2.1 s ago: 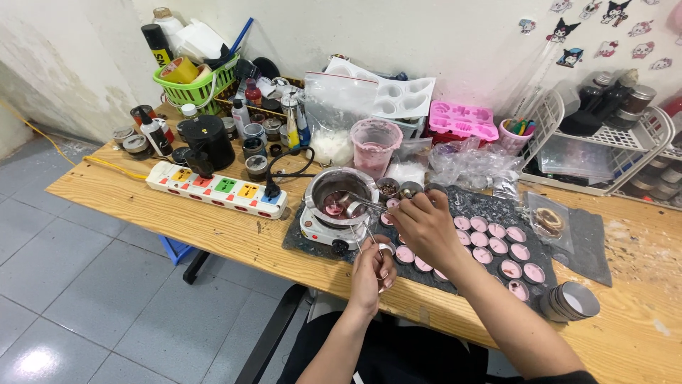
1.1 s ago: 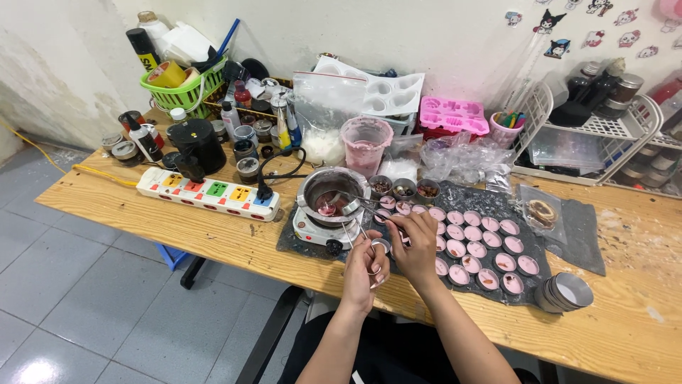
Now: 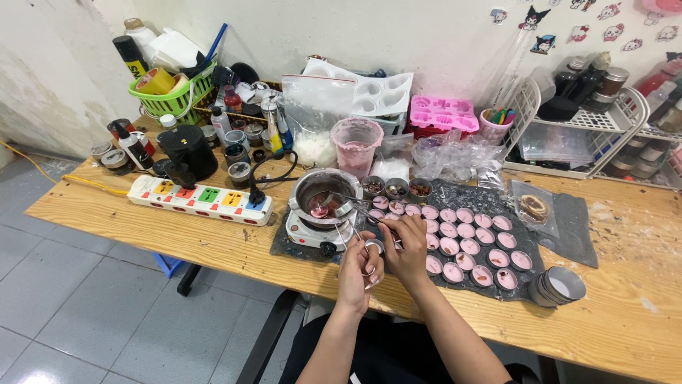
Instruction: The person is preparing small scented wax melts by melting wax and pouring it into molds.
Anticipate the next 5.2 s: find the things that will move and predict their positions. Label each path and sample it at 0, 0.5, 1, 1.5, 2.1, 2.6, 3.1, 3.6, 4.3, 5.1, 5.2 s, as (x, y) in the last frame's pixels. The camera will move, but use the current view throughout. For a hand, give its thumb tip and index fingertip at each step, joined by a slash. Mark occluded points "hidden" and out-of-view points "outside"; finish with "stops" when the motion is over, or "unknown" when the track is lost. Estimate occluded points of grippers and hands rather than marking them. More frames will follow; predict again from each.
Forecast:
metal tweezers: (373, 218) (377, 215) (377, 219) (377, 218) (419, 219) (404, 220) (396, 226) (401, 224) (391, 245) stops
metal spoon: (351, 198) (351, 198) (351, 198) (351, 198) (351, 198) (351, 198) (351, 198) (351, 198) (347, 199) (337, 187) (335, 196)
empty metal tealight cup: (344, 209) (345, 201) (348, 208) (347, 206) (389, 219) (380, 227) (372, 229) stops
right hand: (382, 225)/(383, 221) (384, 226)/(388, 222) (383, 228)/(386, 224) (386, 227)/(388, 224) (426, 222)/(431, 222) (407, 225)/(414, 223) (393, 230)/(400, 226) (397, 226)/(404, 225) (355, 205)/(357, 187) (356, 202)/(346, 193) (352, 209)/(341, 199)

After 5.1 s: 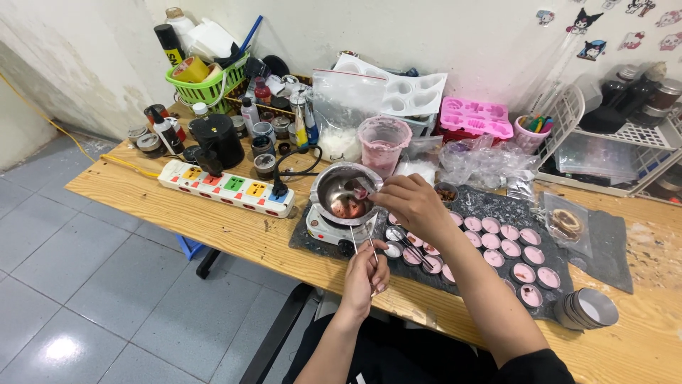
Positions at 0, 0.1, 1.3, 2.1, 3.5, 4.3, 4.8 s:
metal spoon: (364, 190) (362, 199) (349, 200) (366, 196) (373, 197) (366, 200) (361, 196)
right hand: (382, 207)/(372, 196) (377, 213)/(368, 203) (376, 203)/(369, 200) (386, 192)/(384, 189) (387, 190)/(380, 194) (382, 202)/(381, 196) (377, 205)/(372, 197)

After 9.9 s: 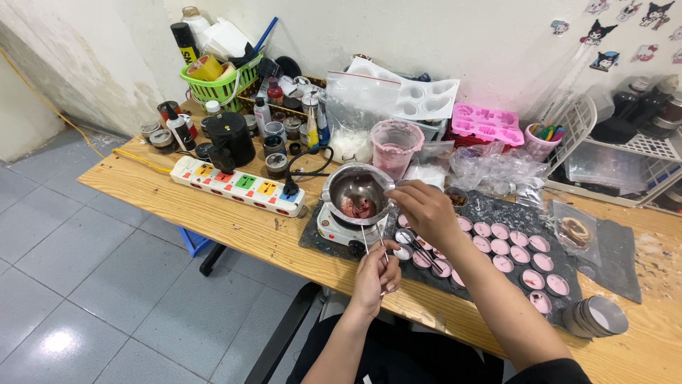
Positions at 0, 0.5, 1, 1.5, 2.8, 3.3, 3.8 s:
metal spoon: (378, 190) (373, 196) (374, 195) (374, 185) (380, 192) (373, 200) (370, 203)
right hand: (395, 203)/(389, 194) (391, 207)/(386, 198) (394, 201)/(391, 195) (388, 198)/(386, 191) (389, 198)/(391, 193) (398, 182)/(388, 187) (398, 194)/(390, 193)

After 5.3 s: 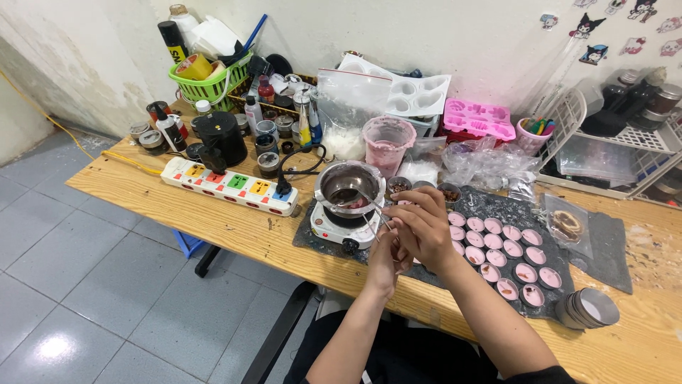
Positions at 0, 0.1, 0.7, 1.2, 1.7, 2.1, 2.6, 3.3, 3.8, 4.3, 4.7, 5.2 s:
steel melting pot with wire handle: (350, 189) (349, 189) (350, 188) (350, 187) (353, 187) (352, 186) (354, 187) (359, 184) (361, 182) stops
metal tweezers: (420, 253) (420, 253) (420, 253) (432, 233) (445, 213) (381, 215) (374, 207) (506, 203) (498, 210) (511, 211) stops
right hand: (391, 217)/(387, 209) (394, 214)/(391, 208) (396, 187)/(395, 175) (415, 250)/(420, 242) (433, 217)/(439, 218) (379, 220)/(383, 213) (380, 214)/(383, 211) (509, 204)/(512, 204) (499, 211)/(501, 211) (511, 209)/(515, 208) stops

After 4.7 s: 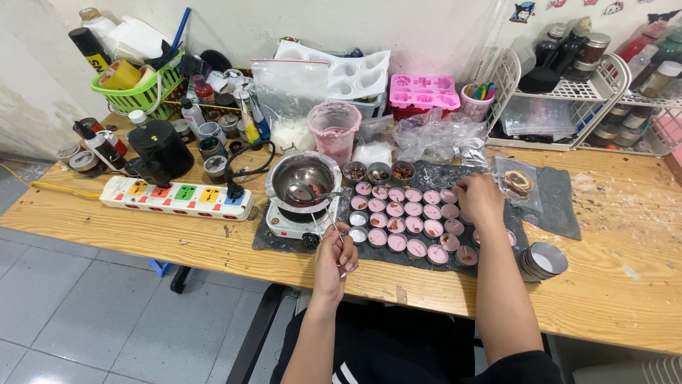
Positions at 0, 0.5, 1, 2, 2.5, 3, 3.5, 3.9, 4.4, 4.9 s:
metal tweezers: (454, 189) (454, 189) (446, 188) (391, 193) (387, 190) (324, 167) (389, 182) (383, 232) (372, 240) (372, 240)
pink wax tealight: (359, 203) (359, 203) (359, 203) (359, 203) (362, 193) (311, 182) (305, 189) stops
right hand: (456, 189)/(459, 187) (456, 188)/(460, 186) (450, 186)/(450, 185) (382, 191)/(388, 184) (380, 189)/(383, 184) (322, 169)/(320, 160) (385, 186)/(391, 178) (377, 232)/(384, 228) (328, 206)/(331, 187) (329, 176)/(328, 176)

